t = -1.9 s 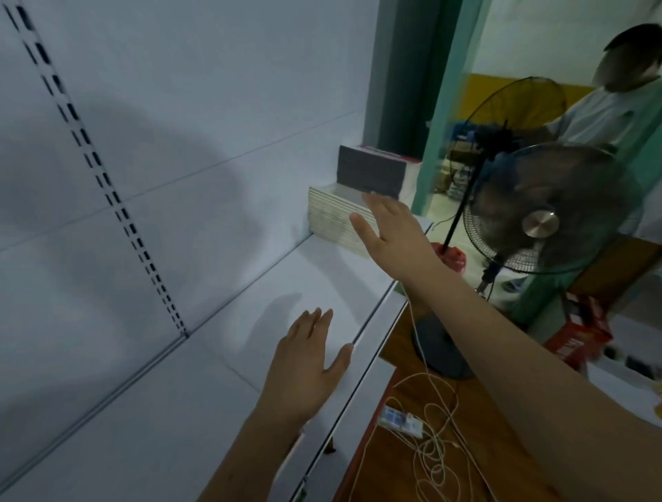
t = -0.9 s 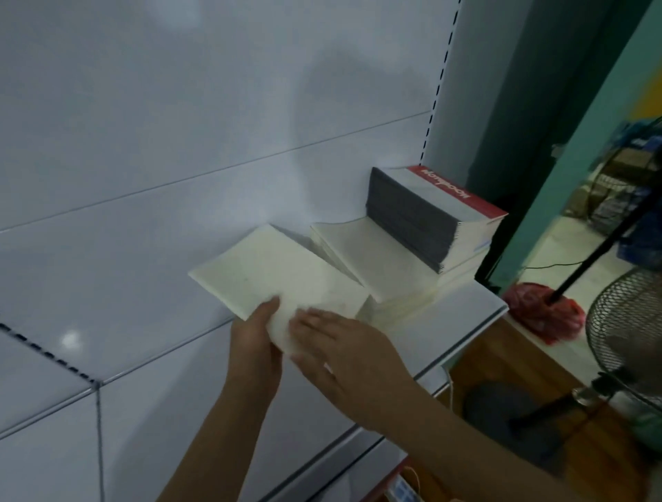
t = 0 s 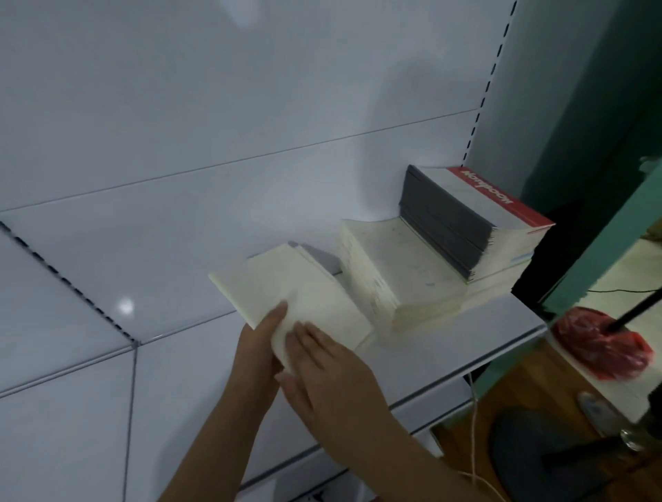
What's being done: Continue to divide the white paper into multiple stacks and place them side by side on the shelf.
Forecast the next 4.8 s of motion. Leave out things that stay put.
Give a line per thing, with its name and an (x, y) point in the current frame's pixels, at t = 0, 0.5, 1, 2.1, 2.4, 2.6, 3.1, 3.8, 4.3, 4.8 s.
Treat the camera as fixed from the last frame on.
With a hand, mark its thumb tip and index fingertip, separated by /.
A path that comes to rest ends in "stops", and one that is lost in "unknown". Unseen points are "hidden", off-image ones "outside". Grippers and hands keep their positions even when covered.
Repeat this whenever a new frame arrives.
cream paper notebook bundle with reddish speckles: (290, 298) (139, 415) outside hidden hidden hidden outside hidden hidden hidden
left hand: (279, 300)/(294, 297) (93, 420)/(104, 404) outside unknown
right hand: (285, 361)/(292, 339) (154, 349)/(157, 360) outside unknown

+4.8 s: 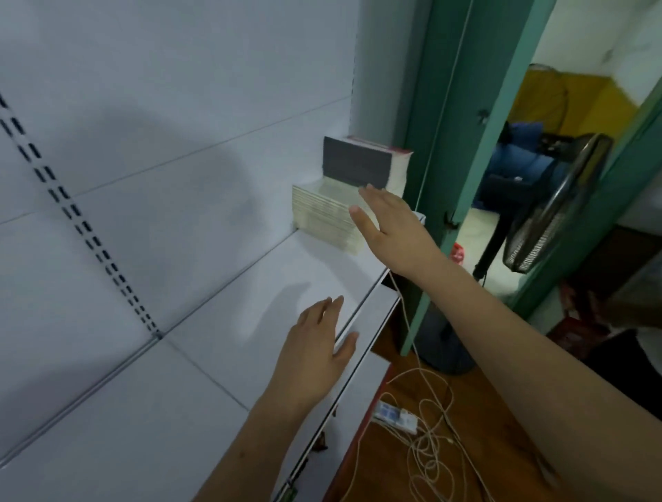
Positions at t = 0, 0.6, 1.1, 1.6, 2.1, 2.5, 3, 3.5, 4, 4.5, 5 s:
cream paper notebook bundle with blue speckles: (333, 193) (337, 185) (341, 216) (314, 257) (336, 210) (341, 214) (291, 292) outside hidden hidden hidden
left hand: (354, 328)/(339, 291) (360, 256)/(344, 236) (311, 220)/(324, 218) (293, 255)/(290, 258) (320, 230)/(322, 228) (314, 228)/(323, 227) (259, 309)/(263, 316) unknown
right hand: (354, 208)/(363, 188) (331, 182)/(334, 171) (329, 205)/(317, 205) (341, 210)/(333, 197) (337, 215)/(325, 203) (350, 230)/(337, 219) (271, 257)/(262, 264) outside unknown

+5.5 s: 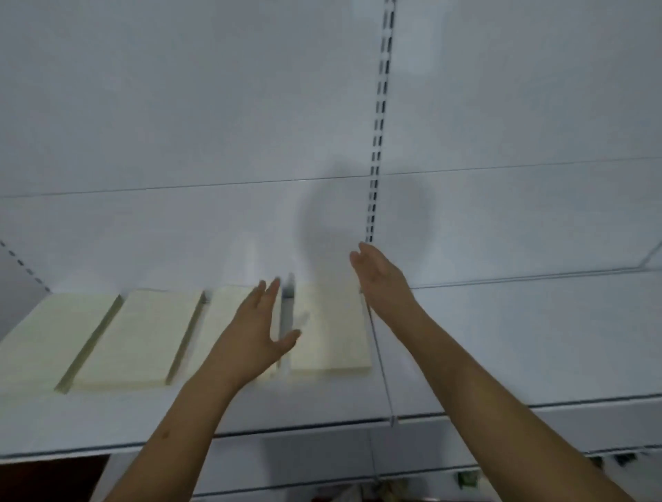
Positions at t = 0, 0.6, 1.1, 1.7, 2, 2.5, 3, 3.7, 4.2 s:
left hand: (301, 328)/(275, 274) outside outside outside outside outside outside outside outside
right hand: (353, 248)/(359, 237) outside outside outside outside outside outside outside outside

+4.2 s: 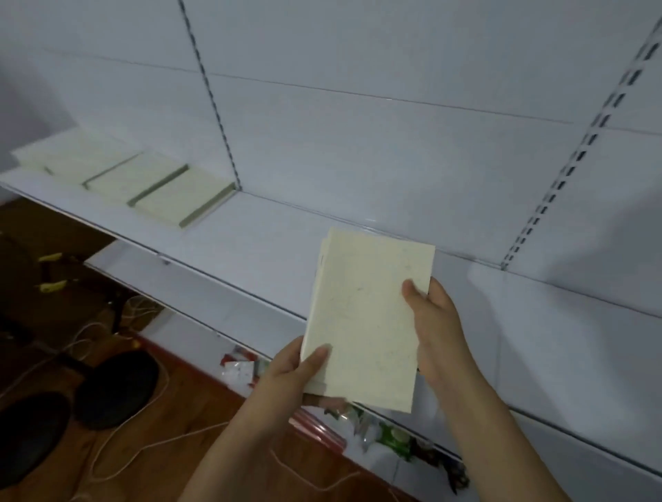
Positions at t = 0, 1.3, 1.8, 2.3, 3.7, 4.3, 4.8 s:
plain cream paper notebook bundle: (367, 319) (173, 191) stops
left hand: (327, 346)/(332, 338) (139, 212)/(141, 186) (144, 209)/(154, 175) (181, 216)/(209, 193) outside outside outside
right hand: (404, 279)/(397, 273) (194, 179)/(220, 177) (192, 176)/(221, 176) (223, 152)/(256, 153) outside outside outside

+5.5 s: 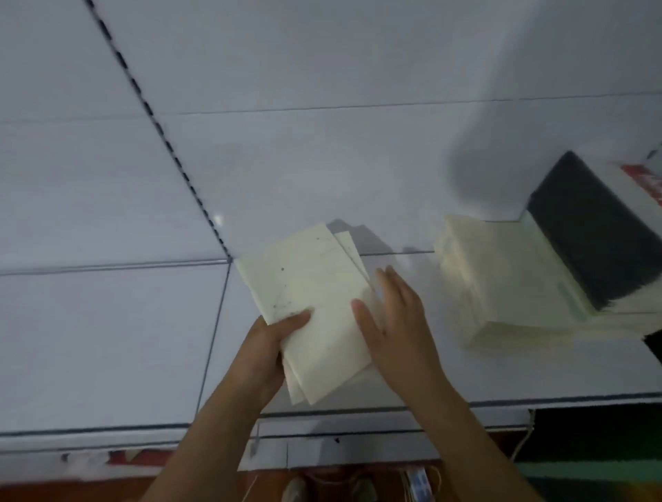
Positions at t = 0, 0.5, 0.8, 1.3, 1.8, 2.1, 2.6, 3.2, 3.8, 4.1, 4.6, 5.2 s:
cream paper notebook bundle with green speckles: (308, 308) (113, 380) outside outside outside outside outside outside outside stops
left hand: (313, 316)/(313, 298) (32, 415)/(58, 399) outside outside outside outside outside outside outside outside outside (370, 440)/(393, 396)
right hand: (355, 298)/(376, 266) (134, 318)/(133, 323) outside outside outside outside outside outside outside outside outside (468, 307)/(518, 284)

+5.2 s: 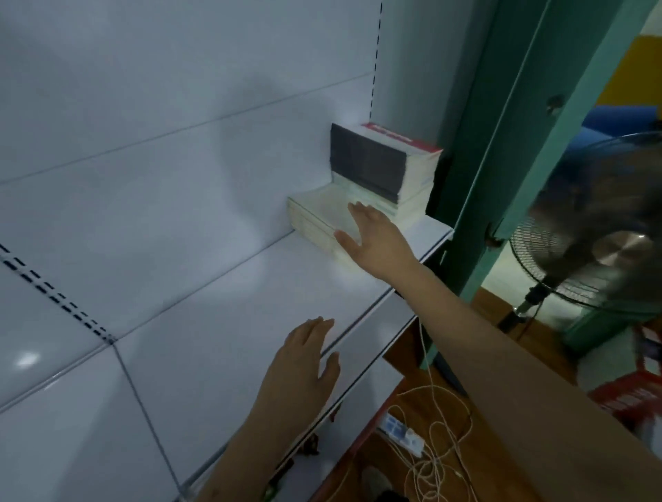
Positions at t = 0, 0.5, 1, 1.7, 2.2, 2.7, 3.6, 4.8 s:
cream paper notebook bundle with reddish speckles: (333, 207) (331, 214) (266, 310) (256, 327) outside hidden hidden hidden
left hand: (336, 351)/(331, 315) (326, 258)/(320, 256) (256, 305)/(259, 297) (253, 322)/(253, 316) outside unknown
right hand: (338, 232)/(355, 205) (346, 241)/(335, 232) (334, 240)/(345, 215) (295, 307)/(281, 280) (56, 411)/(45, 425) outside unknown

